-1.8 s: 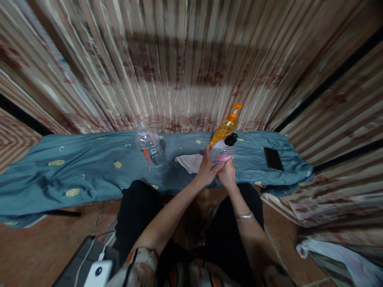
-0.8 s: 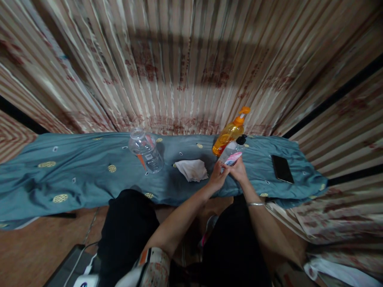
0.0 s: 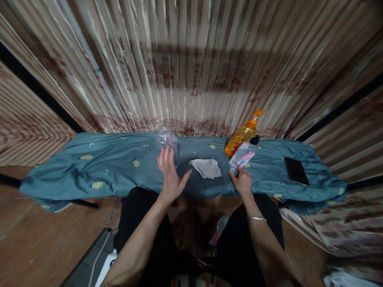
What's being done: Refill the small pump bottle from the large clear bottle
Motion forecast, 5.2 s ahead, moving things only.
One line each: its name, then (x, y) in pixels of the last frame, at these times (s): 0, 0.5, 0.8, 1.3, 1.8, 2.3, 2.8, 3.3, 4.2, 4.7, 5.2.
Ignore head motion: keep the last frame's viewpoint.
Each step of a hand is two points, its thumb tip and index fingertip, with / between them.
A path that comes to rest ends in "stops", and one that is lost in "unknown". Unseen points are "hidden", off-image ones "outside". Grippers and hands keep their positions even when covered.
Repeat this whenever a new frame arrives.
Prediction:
large clear plastic bottle with orange label: (168, 148) (170, 146) (176, 149) (178, 153) (180, 156) (179, 157) (179, 157) (179, 155) (182, 155) (183, 161) (190, 155)
white bottle cap: (235, 172) (202, 150) (199, 143) (203, 150) (206, 152) (204, 156) (203, 153) (204, 152) (204, 146) (196, 141) (187, 137)
white tissue: (206, 168) (206, 168) (206, 168) (206, 168) (206, 168) (206, 168) (206, 168) (203, 165) (206, 157) (190, 145) (203, 143)
left hand: (192, 169)/(172, 149) (180, 153)/(157, 140) (182, 156)/(171, 142) (184, 160)/(181, 145) (184, 163)/(185, 147) (182, 164)/(183, 149) (183, 164)/(183, 148) (182, 163)/(183, 147) (188, 161)/(184, 144) (192, 167)/(193, 154) (195, 164)/(185, 146)
right hand: (230, 171)/(234, 169) (199, 153)/(200, 148) (197, 148)/(196, 136) (203, 156)/(201, 145) (204, 154)/(203, 150) (204, 154)/(205, 157) (202, 156)/(203, 152) (199, 169)/(206, 156) (194, 164)/(201, 152) (191, 150)/(193, 153) (203, 140)/(190, 143)

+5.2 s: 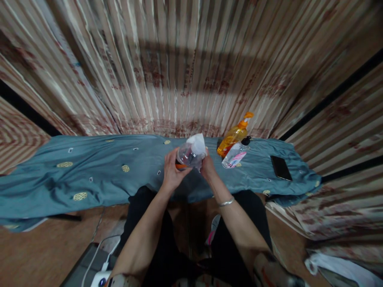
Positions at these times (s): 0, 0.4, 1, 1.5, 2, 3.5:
large clear plastic bottle with orange label: (185, 158) (175, 158) (166, 153) (156, 152) (158, 151) (161, 153)
white bottle cap: (181, 139) (173, 135) (147, 129) (156, 131) (159, 132) (161, 135)
white tissue: (197, 145) (189, 163) (176, 186) (206, 151) (192, 185) (193, 172)
left hand: (190, 167)/(179, 149) (182, 165)/(171, 152) (174, 157)/(162, 148) (169, 159)/(150, 145) (168, 160)/(148, 144) (170, 160)/(153, 146)
right hand: (197, 142)/(185, 146) (186, 158)/(180, 161) (178, 174)/(171, 176) (206, 158)/(204, 153) (202, 191)/(192, 185) (198, 169)/(200, 164)

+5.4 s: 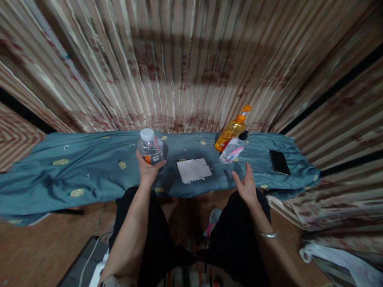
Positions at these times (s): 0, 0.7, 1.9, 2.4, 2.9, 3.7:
white tissue: (194, 170) (194, 170) (191, 170) (200, 151) (169, 176) (180, 165)
left hand: (166, 160)/(142, 146) (166, 163)/(144, 149) (168, 163)/(150, 151) (159, 161)/(142, 148) (160, 161)/(142, 148) unknown
right hand: (233, 173)/(246, 163) (224, 157)/(240, 147) (198, 172)/(201, 159) (202, 155)/(204, 149) (175, 183)/(166, 173) (175, 167)/(173, 160)

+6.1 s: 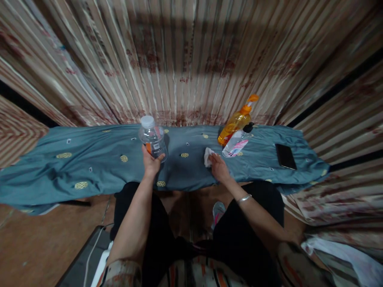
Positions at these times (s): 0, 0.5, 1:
white tissue: (209, 156) (177, 150) (192, 178)
right hand: (213, 165)/(207, 157) (174, 157)/(172, 150) (199, 187)/(190, 176)

